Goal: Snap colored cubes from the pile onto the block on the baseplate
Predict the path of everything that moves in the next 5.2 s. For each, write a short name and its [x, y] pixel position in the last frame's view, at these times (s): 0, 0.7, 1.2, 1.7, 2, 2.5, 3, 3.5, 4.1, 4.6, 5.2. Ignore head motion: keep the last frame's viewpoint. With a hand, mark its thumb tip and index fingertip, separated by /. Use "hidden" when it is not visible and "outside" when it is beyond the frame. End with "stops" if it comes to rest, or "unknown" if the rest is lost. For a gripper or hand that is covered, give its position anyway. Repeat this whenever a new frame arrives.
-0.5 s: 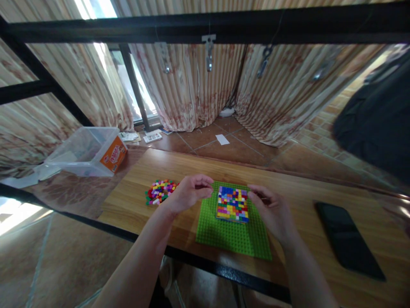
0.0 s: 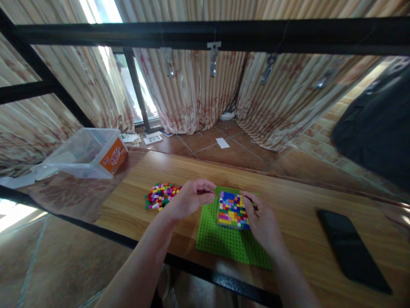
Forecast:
white cube: [242, 196] [236, 202] [231, 207] [233, 208] [236, 206] [252, 206] [250, 205] [250, 205] [248, 205] [247, 204] hidden
dark purple cube: [213, 192] [223, 198] [230, 197] [232, 198] [236, 198] hidden hidden hidden hidden hidden hidden
left hand: [217, 200]/[217, 192] [228, 206]/[226, 198] [236, 206]/[234, 198] [237, 207]/[233, 198] [240, 205]/[236, 197] [226, 194]/[225, 191] [224, 199]/[227, 198] [224, 201]/[228, 198] [224, 202]/[227, 199] [224, 203]/[227, 199] [203, 190]/[208, 189]
right hand: [245, 199]/[239, 195] [245, 202]/[237, 194] [235, 214]/[229, 204] [233, 213]/[228, 207] [239, 210]/[234, 205] [251, 207]/[248, 206] [249, 207]/[248, 205] [252, 207]/[248, 207] [247, 207]/[249, 204] [247, 204]/[249, 203] [248, 198]/[248, 193]

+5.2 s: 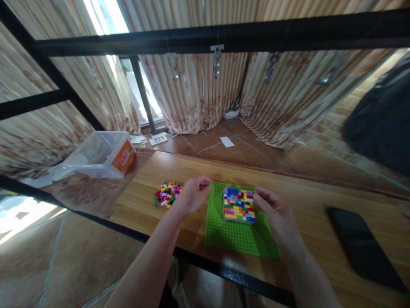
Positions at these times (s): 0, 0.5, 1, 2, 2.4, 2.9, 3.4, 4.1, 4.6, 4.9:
light pink cube: [201, 182] [201, 182] [201, 182] [201, 182] [201, 182] [201, 182] [201, 182] [216, 186] [228, 188] [236, 190]
left hand: [209, 188]/[213, 187] [198, 193]/[206, 190] [203, 190]/[206, 193] [239, 198]/[246, 189] [239, 197]/[245, 185] [239, 197]/[246, 185] [240, 197]/[246, 186] [199, 185]/[203, 184] [208, 180]/[212, 184] [236, 192]/[237, 194]
right hand: [254, 195]/[254, 190] [230, 216]/[237, 190] [232, 217]/[237, 190] [247, 206]/[249, 185] [249, 205]/[248, 188] [249, 204]/[241, 196] [247, 203]/[241, 197] [260, 197]/[255, 190] stops

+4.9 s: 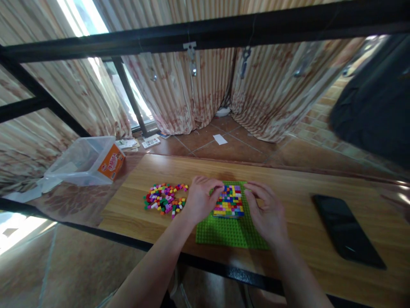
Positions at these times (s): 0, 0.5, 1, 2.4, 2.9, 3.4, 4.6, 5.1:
white cube: [193, 193] [193, 193] [193, 193] [193, 193] [200, 184] [227, 192] hidden hidden
left hand: [224, 189]/[225, 191] [229, 192]/[230, 193] [228, 192]/[227, 191] [191, 194]/[198, 193] [198, 186]/[201, 187] [225, 195]/[229, 195] [225, 198]/[232, 179] [226, 198]/[233, 179]
right hand: [247, 191]/[241, 187] [245, 192]/[239, 189] [241, 197]/[232, 192] [239, 198]/[232, 191] [245, 195]/[239, 189] [236, 197]/[230, 191] [235, 194]/[234, 193] [234, 192]/[235, 186]

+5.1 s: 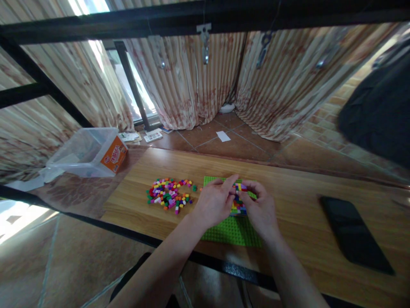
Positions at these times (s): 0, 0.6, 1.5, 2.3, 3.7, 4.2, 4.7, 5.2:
left hand: [232, 195]/[239, 176] [203, 180]/[210, 166] [204, 185]/[209, 186] [231, 192]/[235, 189] [231, 192]/[237, 179] [227, 187]/[234, 175] [217, 184]/[221, 180] [224, 187]/[225, 186]
right hand: [240, 190]/[241, 184] [240, 190]/[244, 181] [248, 187]/[248, 180] [248, 189]/[245, 181] [237, 190]/[236, 182] [239, 188]/[238, 181] [244, 185]/[242, 182] [241, 187]/[240, 183]

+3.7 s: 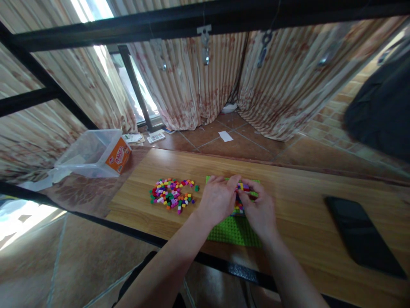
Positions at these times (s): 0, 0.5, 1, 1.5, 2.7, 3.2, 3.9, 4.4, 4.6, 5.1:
bright pink cube: hidden hidden hidden hidden hidden [225, 182] [234, 186] [217, 174] [217, 177] [220, 183]
left hand: [233, 192]/[239, 179] [229, 187]/[236, 174] [219, 183]/[224, 180] [226, 187]/[227, 186] [189, 187]/[197, 187] [229, 187]/[231, 183] [237, 192]/[240, 189] [220, 179]/[219, 177] [221, 179]/[219, 180] [221, 186]/[222, 188]
right hand: [240, 190]/[239, 182] [241, 188]/[240, 181] [247, 185]/[245, 181] [244, 186]/[243, 183] [246, 187]/[246, 184] [244, 188]/[239, 183] [240, 190]/[234, 186] [242, 189]/[238, 187] [235, 190]/[230, 188] [230, 189]/[226, 188]

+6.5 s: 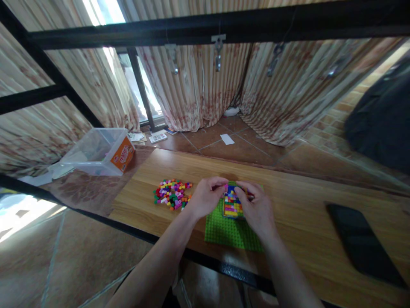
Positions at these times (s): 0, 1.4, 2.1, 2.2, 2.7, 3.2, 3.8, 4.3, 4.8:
left hand: [228, 189]/[233, 186] [219, 184]/[225, 185] [221, 187]/[226, 188] [221, 186]/[226, 188] [221, 187]/[226, 186] [221, 186]/[226, 186] [220, 186]/[226, 186] [223, 187]/[228, 188] [224, 186]/[226, 186]
right hand: [238, 188]/[236, 183] [255, 186]/[249, 184] [250, 188]/[245, 184] [249, 187]/[246, 186] [237, 193]/[235, 192] [235, 194]/[232, 195] [245, 188]/[243, 185] [237, 188]/[236, 185] [238, 187]/[236, 184]

